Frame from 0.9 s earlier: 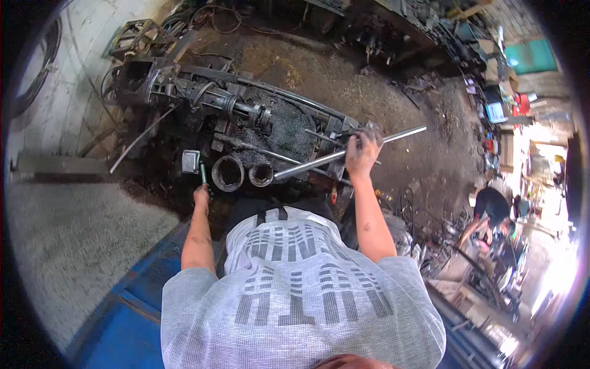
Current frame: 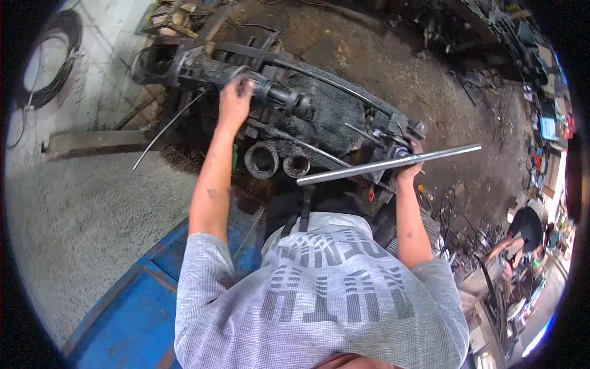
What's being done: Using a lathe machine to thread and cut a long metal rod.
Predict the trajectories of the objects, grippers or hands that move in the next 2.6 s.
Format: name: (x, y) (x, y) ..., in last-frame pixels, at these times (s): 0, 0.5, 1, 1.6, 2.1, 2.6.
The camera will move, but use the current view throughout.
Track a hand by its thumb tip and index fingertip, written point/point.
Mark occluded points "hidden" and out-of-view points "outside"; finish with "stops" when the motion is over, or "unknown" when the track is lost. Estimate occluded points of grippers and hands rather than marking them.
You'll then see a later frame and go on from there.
long steel T-handle bar: (391, 164) (384, 169) (370, 160) (362, 156) (358, 152) (357, 154)
lathe spindle with handwheel and chuck: (251, 87) (272, 90) stops
lathe tool post with boring bar: (393, 150) (387, 148) (371, 138) (364, 134) (359, 133) (358, 134)
left hand: (253, 83)/(248, 77) (279, 61)/(276, 64) (279, 66)/(278, 65) (276, 63)/(276, 65) (283, 66)/(278, 65) (282, 66)/(278, 66)
right hand: (413, 145)/(406, 137) (408, 146)/(399, 137) (392, 134)/(381, 127) (380, 130)/(372, 122) (374, 130)/(367, 122) (372, 130)/(365, 123)

